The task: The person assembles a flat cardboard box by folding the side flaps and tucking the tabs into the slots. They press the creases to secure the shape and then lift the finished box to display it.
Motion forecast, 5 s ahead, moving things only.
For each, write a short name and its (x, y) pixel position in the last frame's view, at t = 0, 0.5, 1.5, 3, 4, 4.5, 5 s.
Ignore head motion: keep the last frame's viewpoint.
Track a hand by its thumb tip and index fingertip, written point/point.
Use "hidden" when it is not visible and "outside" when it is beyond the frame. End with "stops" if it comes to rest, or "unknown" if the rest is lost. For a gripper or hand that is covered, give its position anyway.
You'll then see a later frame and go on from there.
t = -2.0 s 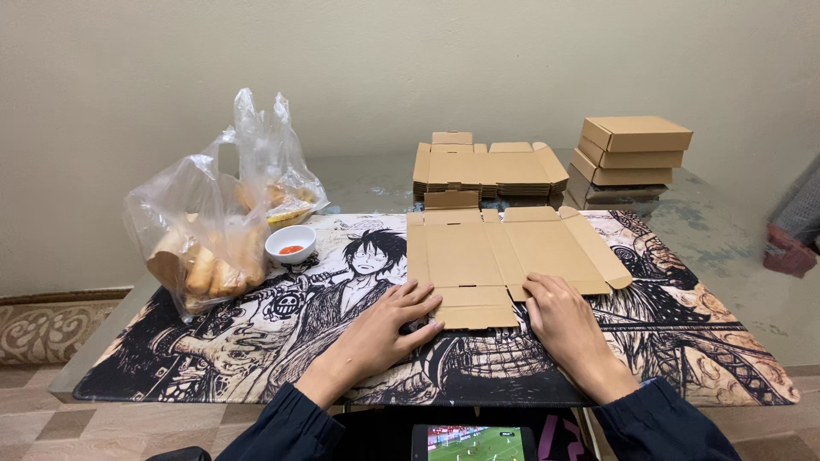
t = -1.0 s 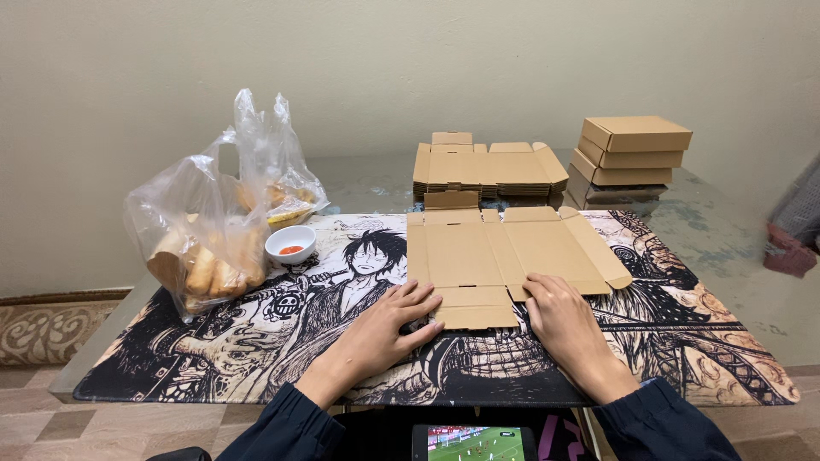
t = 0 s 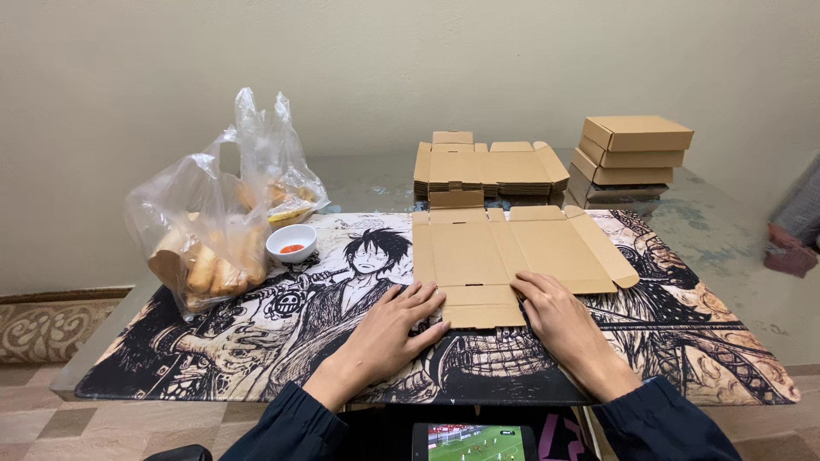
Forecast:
left hand: (446, 332)/(447, 301) (446, 332)/(448, 303) (448, 327)/(436, 326) (452, 333)/(457, 304) (457, 340)/(467, 327) stops
right hand: (525, 305)/(515, 286) (519, 308)/(508, 292) (500, 324)/(482, 302) (492, 331)/(455, 302) (524, 324)/(513, 329) (519, 329)/(504, 331) (493, 322)/(499, 326)

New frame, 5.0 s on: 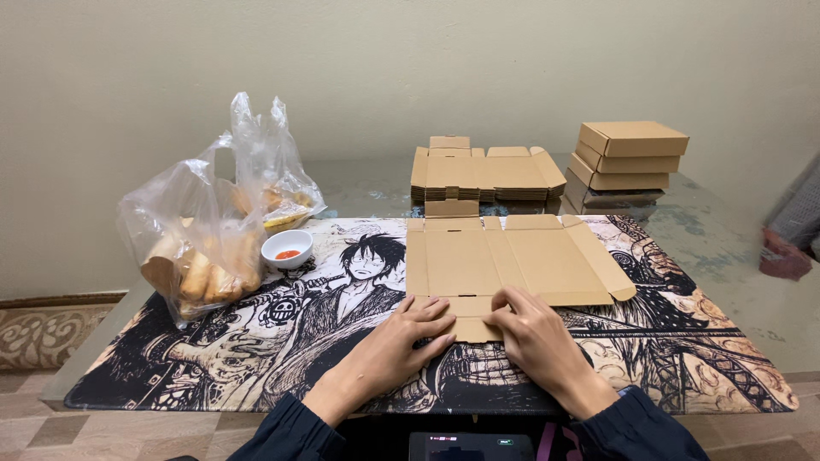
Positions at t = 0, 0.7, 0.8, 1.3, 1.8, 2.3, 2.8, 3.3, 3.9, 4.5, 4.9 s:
flat brown cardboard box blank: (511, 262) (511, 262) (510, 262) (511, 262) (507, 261) (509, 266) (508, 265) (508, 269) (501, 293) stops
left hand: (453, 346)/(459, 332) (453, 348)/(460, 333) (453, 348)/(461, 332) (449, 337)/(453, 317) (444, 329)/(438, 306) (442, 305)/(429, 295) (440, 265)/(424, 270) (443, 244)/(419, 257) (428, 261)/(424, 270) (408, 231)/(414, 228) (450, 257)/(441, 239)
right hand: (490, 328)/(496, 332) (494, 333)/(484, 335) (497, 333)/(479, 334) (490, 334)/(468, 299) (485, 331)/(480, 294) (483, 337)/(476, 302) (482, 337)/(477, 302) (479, 343)/(474, 307) (482, 288)/(476, 277) (446, 255)/(450, 246) (445, 256)/(447, 245)

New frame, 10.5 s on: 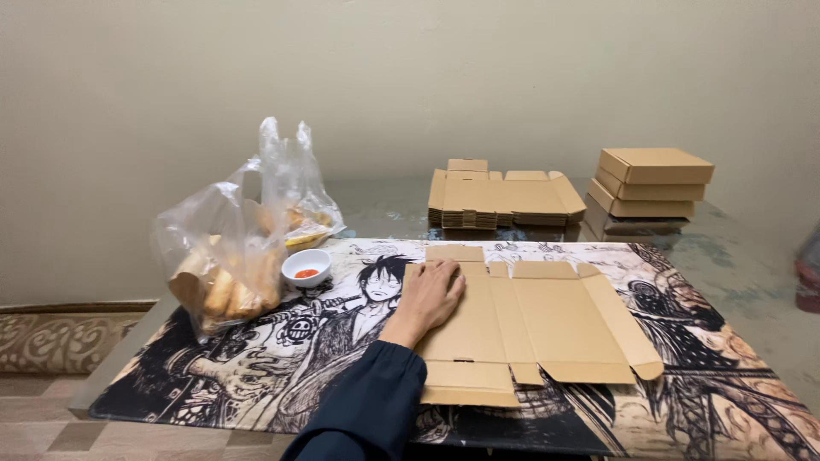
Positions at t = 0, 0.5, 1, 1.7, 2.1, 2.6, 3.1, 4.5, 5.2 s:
flat brown cardboard box blank: (518, 318) (515, 317) (513, 317) (514, 320) (512, 320) (512, 319) (512, 319) (500, 313) (502, 314)
left hand: (461, 283)/(458, 273) (461, 282)/(458, 273) (461, 284)/(456, 273) (466, 288)/(459, 273) (464, 284)/(458, 270) (459, 283)/(449, 270) (450, 286)/(444, 300) (478, 300)/(451, 284) (508, 303)/(497, 291)

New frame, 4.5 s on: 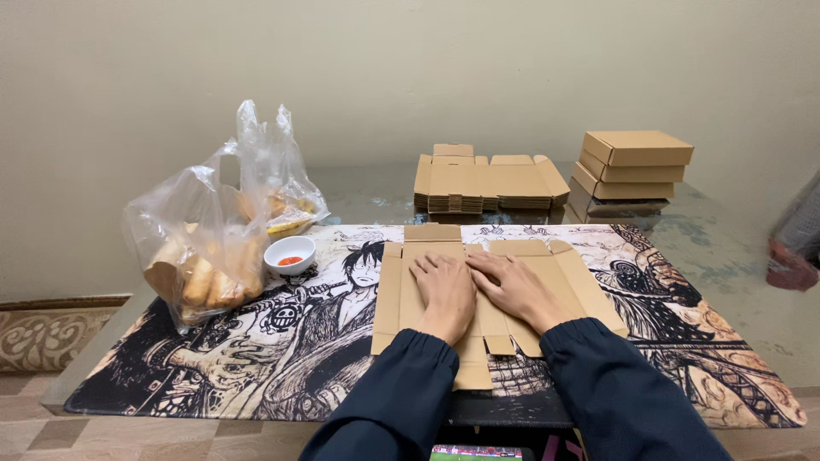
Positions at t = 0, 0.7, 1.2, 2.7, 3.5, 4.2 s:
left hand: (466, 281)/(440, 266) (496, 282)/(485, 271) (529, 292)/(497, 266) (532, 288)/(503, 259) (538, 299)/(515, 285) (551, 313)/(515, 280)
right hand: (472, 277)/(462, 265) (493, 268)/(481, 260) (514, 273)/(501, 264) (555, 270)/(547, 258) (562, 275)/(551, 259) (595, 330)/(581, 294)

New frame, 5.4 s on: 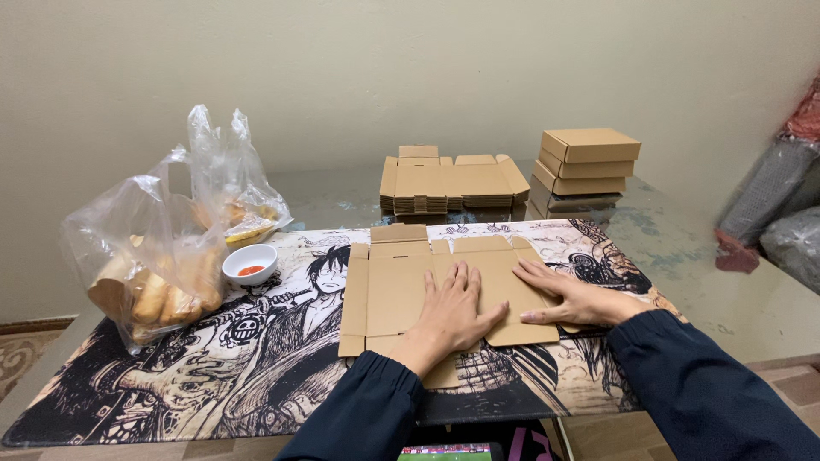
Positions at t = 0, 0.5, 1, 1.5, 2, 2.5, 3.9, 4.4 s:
flat brown cardboard box blank: (459, 291) (471, 289) (471, 289) (471, 289) (472, 288) (506, 288) stops
left hand: (507, 311)/(478, 278) (498, 327)/(472, 284) (502, 333)/(458, 267) (486, 342)/(454, 259) (483, 330)/(459, 252) (456, 322)/(428, 279) (438, 292)/(429, 278) (432, 287)/(422, 277)
right hand: (516, 327)/(514, 274) (522, 321)/(523, 275) (526, 335)/(482, 265) (489, 337)/(457, 261) (481, 335)/(459, 260) (501, 340)/(486, 260) (463, 344)/(444, 266) (431, 341)/(425, 272)

